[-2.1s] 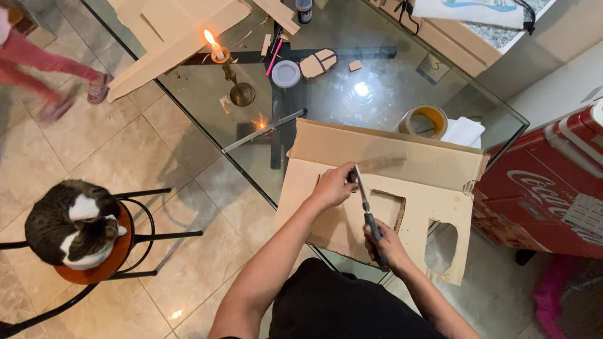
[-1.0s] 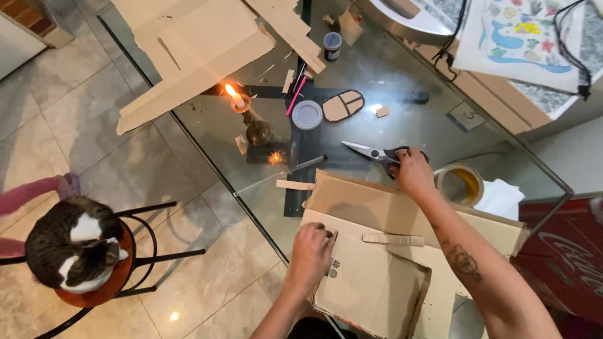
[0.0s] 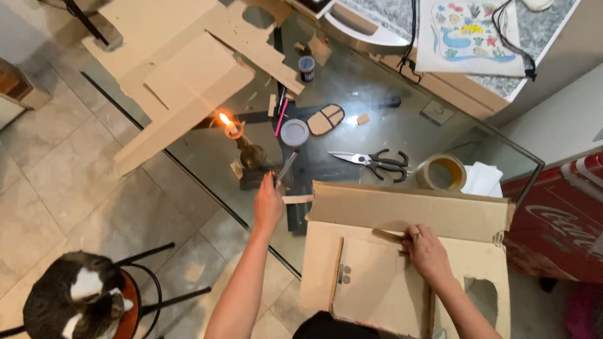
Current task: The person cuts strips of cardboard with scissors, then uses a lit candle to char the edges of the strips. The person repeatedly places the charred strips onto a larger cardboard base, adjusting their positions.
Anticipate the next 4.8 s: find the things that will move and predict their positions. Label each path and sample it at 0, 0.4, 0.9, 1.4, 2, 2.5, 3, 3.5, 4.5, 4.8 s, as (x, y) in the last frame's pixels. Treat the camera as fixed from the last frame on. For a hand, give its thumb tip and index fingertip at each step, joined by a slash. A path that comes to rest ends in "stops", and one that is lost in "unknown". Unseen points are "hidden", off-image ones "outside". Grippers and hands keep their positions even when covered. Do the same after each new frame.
long clear glue stick: (279, 179) (225, 179) (223, 186) (203, 180) (201, 171) (194, 167) (192, 168) (190, 165) (185, 163) (184, 163)
long corrugated cardboard strip: (396, 236) (391, 251) (389, 246) (353, 221) (341, 218) (326, 204) (325, 197) (321, 193) (321, 188) (340, 184)
left hand: (279, 184)/(275, 179) (227, 175)/(226, 172) (224, 170)/(223, 170) (212, 160)/(212, 159) (207, 156)/(204, 154) (205, 157)/(201, 151) (201, 155)/(199, 160) (203, 154)/(199, 156) stops
right hand: (406, 243)/(410, 238) (401, 255)/(403, 248) (399, 252)/(402, 247) (374, 233)/(376, 230) (368, 236)/(371, 230) (356, 226)/(359, 222) (358, 226)/(360, 222) (356, 227)/(359, 223) (363, 231)/(368, 225) (388, 226)/(390, 222)

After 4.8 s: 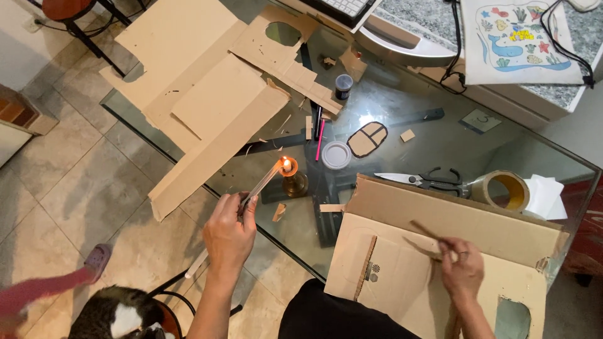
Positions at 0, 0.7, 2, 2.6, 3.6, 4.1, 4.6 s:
long clear glue stick: (238, 214) (237, 194) (269, 184) stops
long corrugated cardboard strip: (433, 236) (430, 259) (430, 259) (430, 259) hidden hidden hidden
large cardboard base with flap and oval hole: (445, 247) (445, 247) (445, 247) (448, 287) (445, 297) (404, 229) (448, 250)
large folded cardboard sheet with notch: (196, 94) (196, 94) (196, 94) (196, 94) (196, 94) (196, 94) (176, 73)
left hand: (253, 198)/(248, 200) (242, 189)/(243, 191) (345, 217)/(343, 204) (363, 248)/(368, 244) (346, 328)/(332, 319) (233, 210)/(219, 195) (191, 165)/(196, 147)
right hand: (442, 244)/(444, 239) (446, 264)/(450, 257) (432, 305)/(441, 295) (444, 299)/(468, 292) (455, 268)/(459, 268) (437, 211)/(450, 209) (236, 225)/(236, 221)

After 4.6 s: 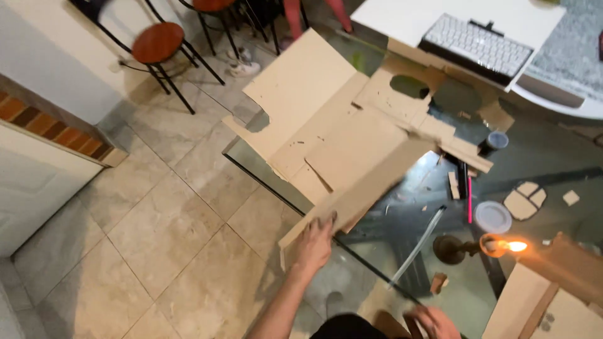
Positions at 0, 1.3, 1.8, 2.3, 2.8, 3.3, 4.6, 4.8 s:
short glue stick: hidden (370, 215) outside outside outside outside outside outside
large folded cardboard sheet with notch: (320, 137) (295, 96) stops
left hand: (327, 234)/(332, 213) (372, 211)/(380, 204) outside outside outside outside outside outside
right hand: (398, 316)/(398, 310) (370, 231)/(377, 230) outside outside outside outside outside outside

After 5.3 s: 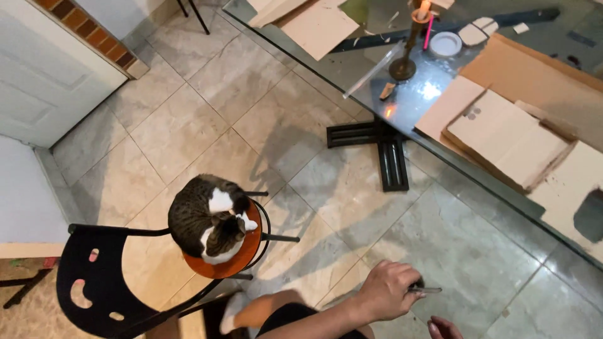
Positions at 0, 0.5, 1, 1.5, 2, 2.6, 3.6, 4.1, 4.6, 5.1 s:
short glue stick: (425, 290) (426, 230) (427, 175) (463, 124) (456, 129) (404, 44) (394, 29) (396, 28) (399, 30) (391, 27)
long corrugated cardboard strip: (545, 119) (545, 119) (527, 132) (509, 146) (509, 147) (468, 154) (447, 135) (451, 132) (434, 139) (418, 130)
left hand: (424, 297)/(416, 287) (405, 266)/(395, 259) (434, 172)/(429, 172) (460, 130)/(453, 128) (455, 134)/(448, 131) (405, 49)/(400, 50) (386, 34)/(391, 29) (391, 32)/(389, 35) (391, 36)/(390, 33) (389, 33)/(384, 31)

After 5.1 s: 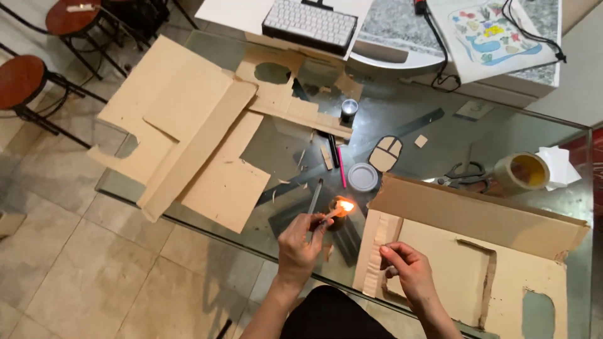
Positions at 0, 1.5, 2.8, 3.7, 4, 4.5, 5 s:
long corrugated cardboard strip: (376, 256) (365, 249) (360, 254) stops
right hand: (384, 249)/(381, 253) (371, 246)/(372, 244) (364, 251)/(367, 249) stops

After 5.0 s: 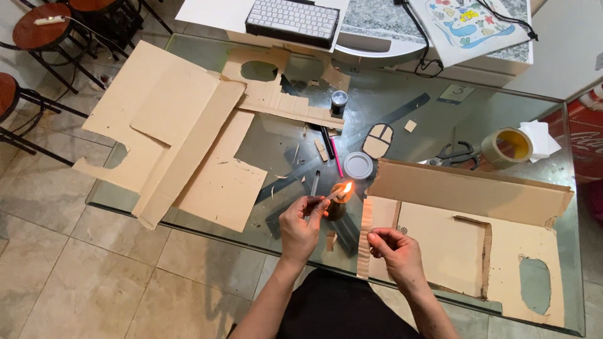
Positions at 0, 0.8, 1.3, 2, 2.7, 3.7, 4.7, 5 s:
short glue stick: (334, 195) (333, 196) (333, 198) (334, 196) (332, 198) (330, 195) (331, 194) (358, 212)
long corrugated cardboard strip: (365, 238) (366, 238) (366, 236) (369, 236) hidden (508, 261) stops
rectangular cardboard panel with raised edges: (441, 249) (441, 249) (441, 249) (441, 249) (438, 252) (425, 232) (404, 230) (402, 235)
left hand: (328, 202)/(324, 202) (327, 201)/(324, 202) (329, 202)/(325, 203) (328, 201)/(325, 203) (325, 203)/(322, 206) (322, 202)/(320, 205) (326, 200)/(322, 202) (351, 221)/(346, 219)
right hand: (370, 236)/(369, 235) (371, 236)/(369, 235) (371, 236)/(372, 232) (373, 237)/(375, 232) (482, 237)/(496, 228) (459, 259)/(473, 252) (436, 258)/(439, 253) (448, 267)/(438, 257)

